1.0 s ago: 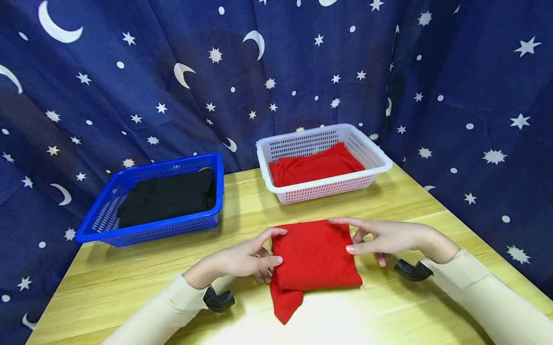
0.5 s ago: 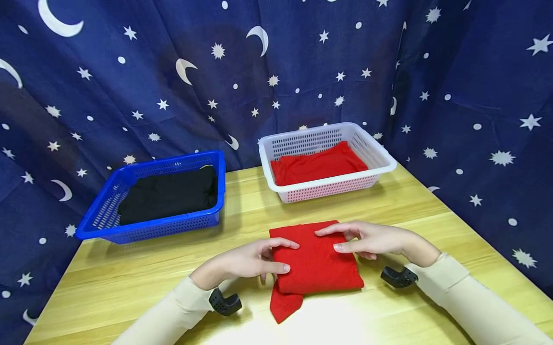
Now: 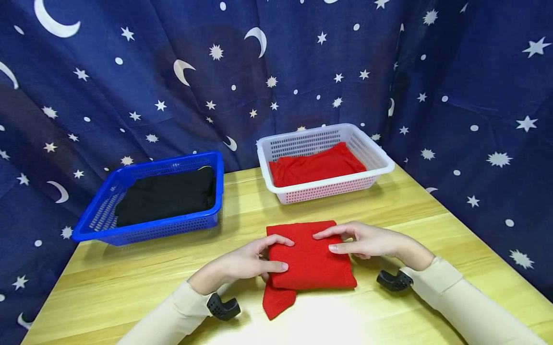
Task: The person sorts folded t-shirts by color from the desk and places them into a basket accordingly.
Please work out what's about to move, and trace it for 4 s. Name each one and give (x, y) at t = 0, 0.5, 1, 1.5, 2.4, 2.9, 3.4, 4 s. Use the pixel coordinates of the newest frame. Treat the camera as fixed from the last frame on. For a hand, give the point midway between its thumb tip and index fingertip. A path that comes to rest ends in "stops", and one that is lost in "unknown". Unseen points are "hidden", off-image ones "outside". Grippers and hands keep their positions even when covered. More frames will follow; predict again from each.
folded red t-shirt: (309, 257) (309, 258) (306, 247) (305, 221) (318, 153) (324, 155) (323, 165) (321, 169)
left hand: (300, 258) (297, 260) (295, 249) (294, 221) (316, 147) (325, 153) (321, 167) (323, 174)
right hand: (333, 247) (333, 249) (333, 237) (337, 207) (343, 134) (345, 137) (338, 153) (339, 159)

